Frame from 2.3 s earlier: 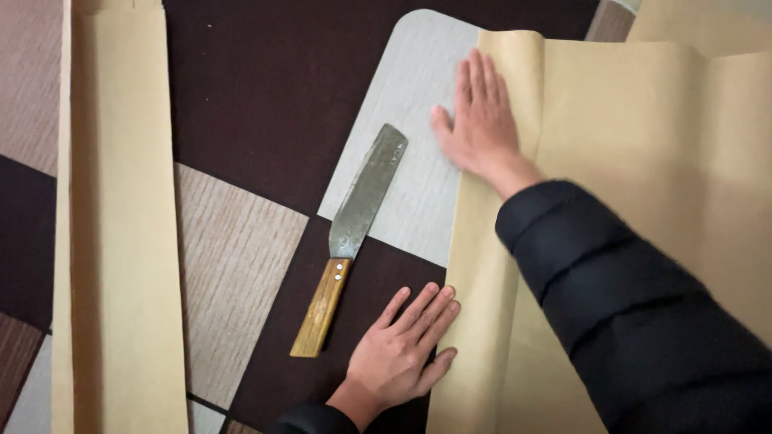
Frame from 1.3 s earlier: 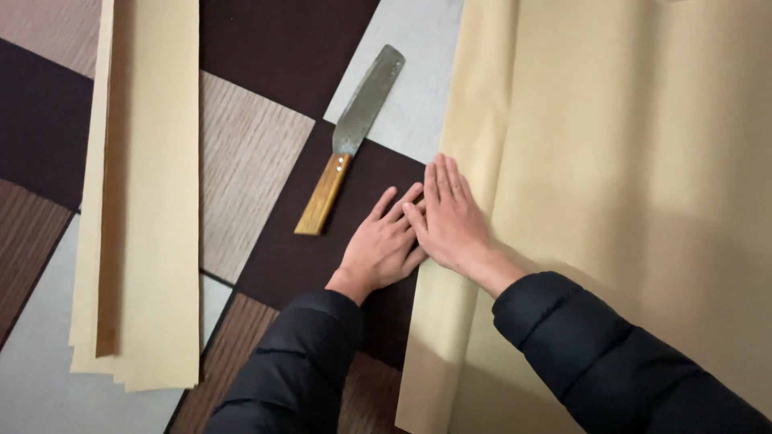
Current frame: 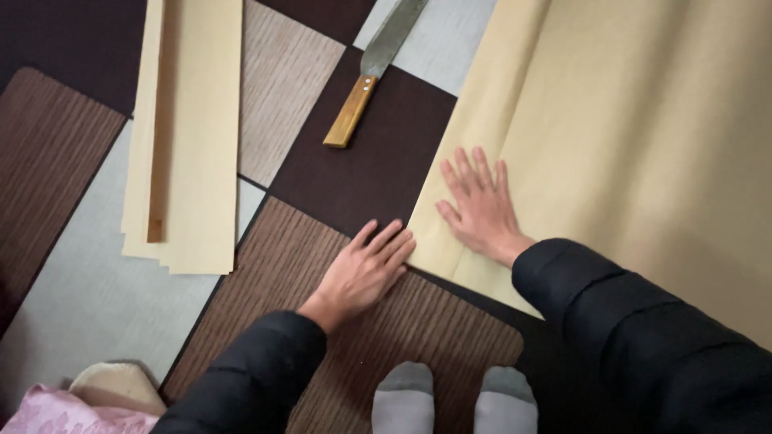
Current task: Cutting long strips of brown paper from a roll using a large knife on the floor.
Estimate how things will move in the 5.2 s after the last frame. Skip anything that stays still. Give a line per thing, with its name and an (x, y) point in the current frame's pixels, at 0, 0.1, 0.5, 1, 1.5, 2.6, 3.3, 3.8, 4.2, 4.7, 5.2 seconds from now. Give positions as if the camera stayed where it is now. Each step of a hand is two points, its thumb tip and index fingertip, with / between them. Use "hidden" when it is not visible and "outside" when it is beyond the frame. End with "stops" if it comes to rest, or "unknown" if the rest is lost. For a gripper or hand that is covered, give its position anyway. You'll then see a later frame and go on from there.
large knife with wooden handle: (375, 63) (375, 63) (375, 63) (371, 73) (365, 286) (385, 317) (380, 317) (380, 315) (381, 308) (381, 306) (380, 293)
left hand: (403, 268)/(413, 237) (408, 256)/(416, 227) (406, 270)/(409, 247) (357, 135)/(342, 86) (353, 328)/(337, 305) (378, 358)/(365, 326) (375, 358)/(361, 329) (374, 355)/(360, 325) (376, 348)/(361, 317) (376, 345)/(361, 315) (375, 330)/(360, 301)
right hand: (440, 203)/(445, 164) (443, 196)/(449, 158) (440, 198)/(445, 158) (440, 199)/(444, 158) (444, 205)/(448, 161) (441, 212)/(449, 168) (438, 215)/(450, 169) (438, 215)/(452, 168) (439, 216)/(457, 166) (437, 221)/(454, 172) (436, 224)/(453, 173)

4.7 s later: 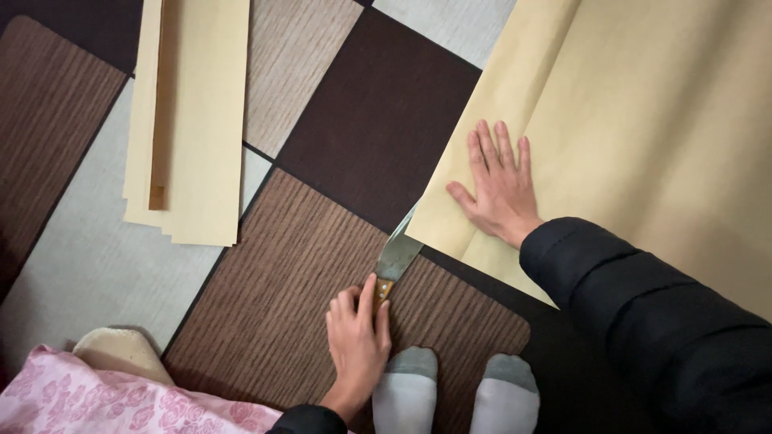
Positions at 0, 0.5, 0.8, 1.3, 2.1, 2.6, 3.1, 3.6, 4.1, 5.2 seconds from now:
large knife with wooden handle: (391, 268) (390, 255) (387, 262) (397, 222) (417, 158) (420, 154) (418, 160) (415, 172) (431, 130) (462, 63)
left hand: (384, 306)/(370, 276) (383, 291)/(370, 262) (378, 303)/(365, 272) (388, 259)/(376, 230) (418, 199)/(424, 170) (447, 233)/(451, 202) (420, 201)/(407, 161) (403, 210)/(390, 182) (423, 169)/(409, 139) (453, 108)/(437, 76)
right hand: (453, 184)/(475, 132) (451, 187)/(473, 134) (450, 191)/(473, 136) (449, 192)/(474, 135) (447, 190)/(470, 135) (479, 98)/(496, 52) (505, 39)/outside (509, 38)/outside (505, 41)/outside (500, 45)/outside

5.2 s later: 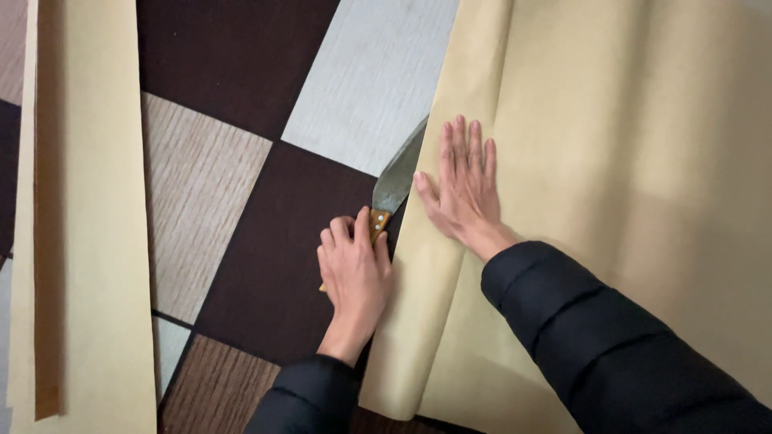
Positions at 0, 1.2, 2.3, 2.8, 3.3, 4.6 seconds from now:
large knife with wooden handle: (388, 198) (396, 174) (400, 162) (415, 115) (417, 118) (433, 31)
left hand: (387, 238)/(367, 211) (427, 261)/(429, 228) (399, 198)/(381, 173) (414, 153)/(396, 130) (418, 158)/(399, 133) (433, 72)/(414, 53)
right hand: (421, 175)/(447, 125) (456, 98)/(459, 59) (458, 93)/(480, 46) (456, 98)/(481, 47) (454, 104)/(480, 50) (446, 113)/(468, 61)

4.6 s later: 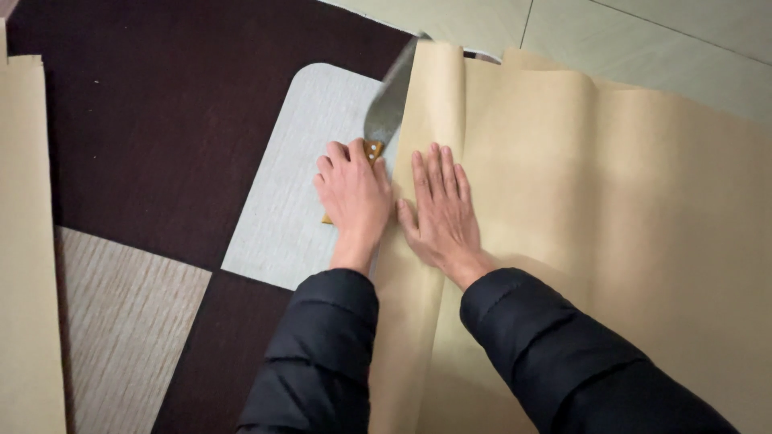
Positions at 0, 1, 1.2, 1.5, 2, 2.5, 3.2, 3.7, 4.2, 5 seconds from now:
large knife with wooden handle: (380, 128) (356, 375) stops
long strip of brown paper: (413, 271) (422, 310) (433, 337) (424, 392) outside outside (83, 395) stops
large sheet of brown paper: (603, 265) (603, 265) (603, 265) (603, 265) (603, 265) (603, 265) (603, 265) (603, 265) (589, 265) (590, 276)
left hand: (384, 165)/(363, 150) outside/(393, 426) outside outside outside outside outside/(290, 410) (398, 413)/(358, 377) outside/(399, 408) outside/(428, 417)
right hand: (402, 204)/(417, 154) (437, 282)/(440, 254) (455, 357)/(455, 322) (441, 407)/(451, 357) outside outside (396, 377)/(398, 346) outside/(489, 369) outside/(475, 372) (447, 357)/(459, 368)

